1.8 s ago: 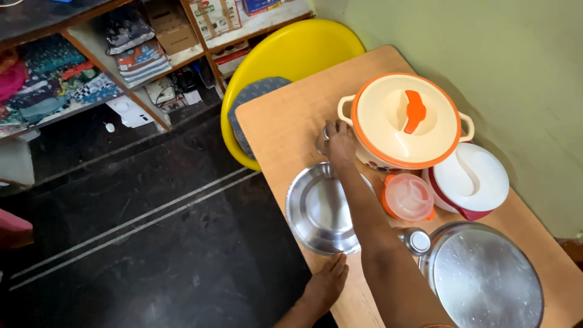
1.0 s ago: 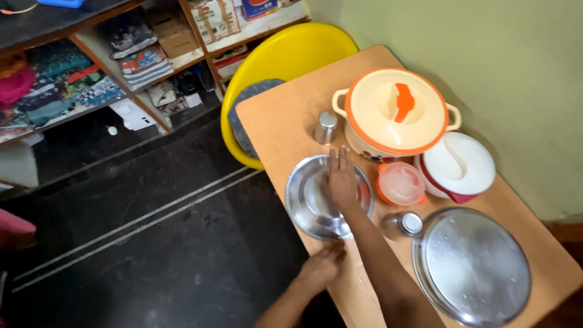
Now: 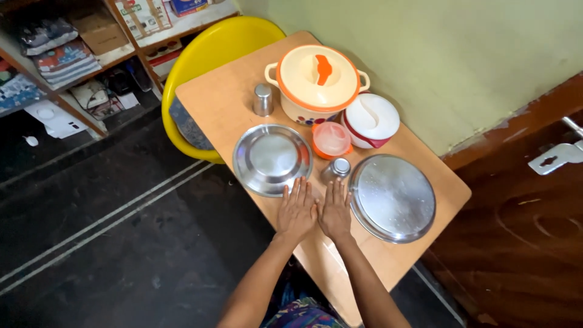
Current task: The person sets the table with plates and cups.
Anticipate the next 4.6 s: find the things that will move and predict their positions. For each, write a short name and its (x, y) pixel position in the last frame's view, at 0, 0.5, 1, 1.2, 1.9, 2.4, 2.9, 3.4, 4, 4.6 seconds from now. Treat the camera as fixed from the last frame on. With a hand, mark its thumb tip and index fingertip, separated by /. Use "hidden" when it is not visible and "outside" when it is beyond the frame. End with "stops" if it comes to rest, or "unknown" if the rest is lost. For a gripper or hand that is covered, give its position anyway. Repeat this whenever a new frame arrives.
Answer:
left hand: (315, 205)/(307, 181) (336, 227)/(327, 204) (334, 242)/(324, 218) (330, 245)/(318, 222) (304, 265)/(289, 243) (282, 292)/(265, 270) (284, 310)/(267, 288) (273, 327)/(254, 305) outside outside
right hand: (317, 201)/(332, 182) (337, 222)/(350, 203) (336, 237)/(345, 215) (332, 241)/(339, 218) (305, 261)/(311, 234) (283, 290)/(288, 260) (285, 307)/(288, 276) (274, 326)/(275, 294) outside/(244, 316) outside

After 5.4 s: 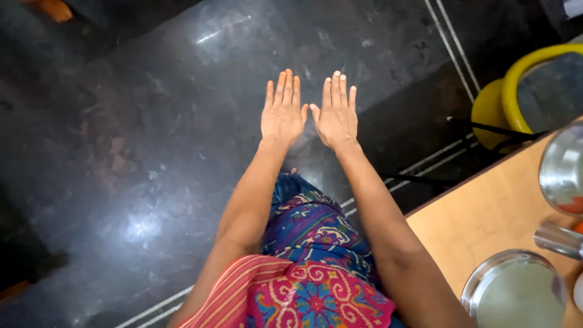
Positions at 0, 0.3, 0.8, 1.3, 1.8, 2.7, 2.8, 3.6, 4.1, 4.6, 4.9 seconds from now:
left hand: (307, 105)/(294, 76) (266, 122)/(248, 96) (214, 145)/(191, 122) (219, 142)/(198, 116) (233, 148)/(217, 122) (235, 113)/(215, 87) (231, 106)/(210, 81) (197, 90)/(170, 73) (119, 74)/(85, 61) (54, 73)/(21, 64) (14, 47)/outside
right hand: (312, 105)/(330, 77) (270, 122)/(282, 91) (220, 144)/(227, 112) (223, 141)/(231, 109) (237, 147)/(248, 116) (238, 113)/(246, 81) (234, 106)/(241, 73) (197, 88)/(194, 55) (114, 71)/(102, 34) (47, 69)/(24, 33) (5, 43)/outside

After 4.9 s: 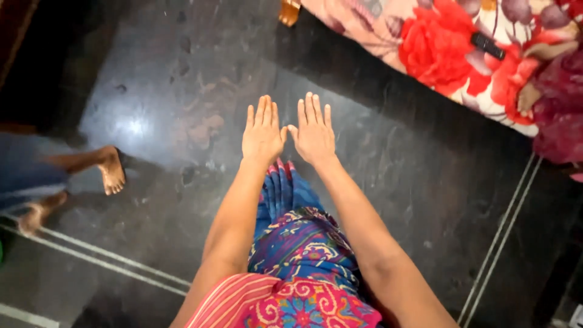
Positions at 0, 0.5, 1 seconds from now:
left hand: (287, 127)/(272, 102) (271, 62)/(253, 35) outside
right hand: (288, 127)/(301, 99) (272, 61)/(284, 27) outside

